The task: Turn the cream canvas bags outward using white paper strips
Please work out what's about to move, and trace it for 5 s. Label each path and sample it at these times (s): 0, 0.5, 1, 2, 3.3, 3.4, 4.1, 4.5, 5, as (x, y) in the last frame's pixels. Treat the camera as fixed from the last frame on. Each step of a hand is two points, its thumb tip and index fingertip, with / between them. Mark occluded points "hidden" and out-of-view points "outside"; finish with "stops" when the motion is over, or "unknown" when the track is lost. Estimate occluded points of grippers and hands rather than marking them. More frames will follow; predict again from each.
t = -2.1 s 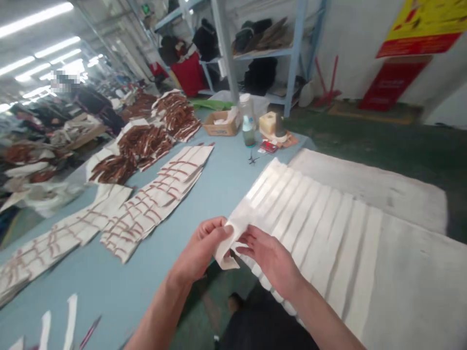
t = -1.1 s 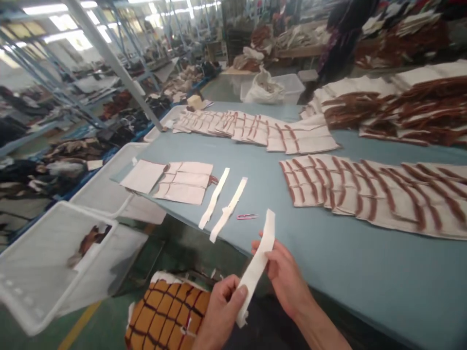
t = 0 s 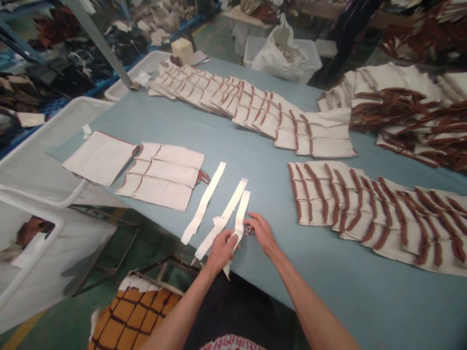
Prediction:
white paper strip: (238, 231) (240, 227) (237, 224) (233, 225) (233, 218) (233, 218) (235, 212) (236, 212) (234, 216)
pink thread snips: (250, 232) (250, 232) (250, 232) (250, 232) (247, 233) (247, 230) (249, 236) (249, 236) (252, 244)
left hand: (241, 232)/(240, 241) (238, 236)/(236, 246) (229, 239)/(227, 242) (239, 204)/(240, 199) (239, 239)/(238, 231) (241, 239)/(237, 233) (233, 232)/(233, 225) (232, 234)/(233, 226) (232, 231)/(235, 222)
right hand: (247, 216)/(247, 213) (246, 207)/(247, 206) (248, 201)/(249, 202) (247, 201)/(247, 202) (241, 198)/(243, 198) (242, 198)/(243, 198) (244, 193)/(246, 193) (248, 187)/(250, 186) (243, 242)/(245, 233)

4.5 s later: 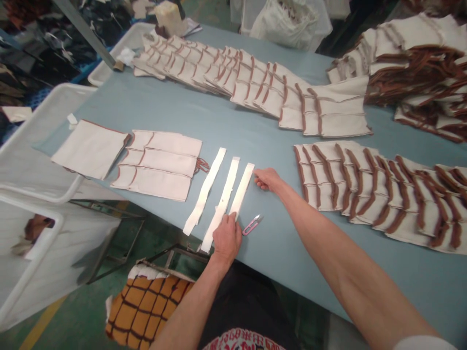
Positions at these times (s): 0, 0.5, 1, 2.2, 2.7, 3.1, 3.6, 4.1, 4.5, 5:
white paper strip: (238, 200) (236, 205) (237, 217) (234, 212) (234, 212) hidden hidden hidden hidden hidden
pink thread snips: (252, 226) (256, 233) (268, 235) (172, 209) hidden hidden hidden hidden hidden hidden
left hand: (235, 223)/(235, 215) (235, 220)/(237, 211) (248, 240)/(247, 229) (168, 212)/(167, 205) unknown
right hand: (249, 174)/(252, 173) (246, 230)/(248, 222) (272, 255)/(272, 244) unknown

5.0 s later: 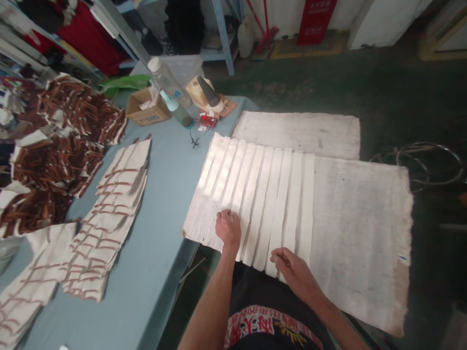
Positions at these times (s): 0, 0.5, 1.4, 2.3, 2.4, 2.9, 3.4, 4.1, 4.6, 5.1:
white paper strip: (238, 211) (238, 211) (248, 214) (252, 215) (251, 215) (251, 216) (251, 216) (249, 216) (251, 212) (248, 218)
left hand: (234, 213)/(228, 211) (235, 213)/(228, 211) (235, 220)/(236, 215) (230, 221)/(232, 215) (229, 222)/(231, 215) (228, 222)/(232, 217) (228, 223)/(232, 216) (223, 213)/(229, 206) (242, 219)/(241, 217) (240, 225)/(240, 224)
right hand: (274, 256)/(272, 260) (280, 251)/(277, 256) (241, 205)/(233, 205) (239, 207)/(240, 208) (238, 207)/(240, 209) (238, 208)/(236, 207) (237, 208)/(239, 209) (237, 208)/(243, 211) (237, 209)/(241, 209) (234, 209)/(241, 208)

